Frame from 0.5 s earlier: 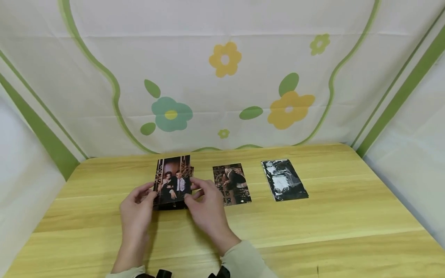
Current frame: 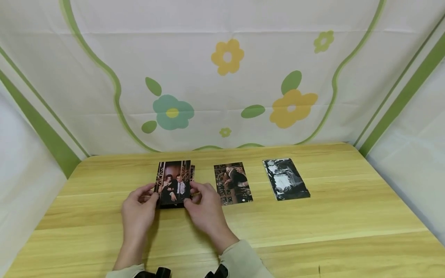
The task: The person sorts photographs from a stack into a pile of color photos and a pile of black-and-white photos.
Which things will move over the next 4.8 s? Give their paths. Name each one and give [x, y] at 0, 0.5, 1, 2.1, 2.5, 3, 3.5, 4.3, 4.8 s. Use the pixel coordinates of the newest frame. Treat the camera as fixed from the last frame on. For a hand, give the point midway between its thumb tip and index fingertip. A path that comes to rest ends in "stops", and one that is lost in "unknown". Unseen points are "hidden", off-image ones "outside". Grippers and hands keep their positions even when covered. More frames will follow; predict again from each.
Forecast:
left hand: [153, 191] [156, 194] [155, 192] [206, 193] [215, 198] [220, 197] [224, 195] [222, 195] [220, 194]
right hand: [186, 193] [186, 200] [186, 199] [255, 177] [251, 183] [245, 189] stops

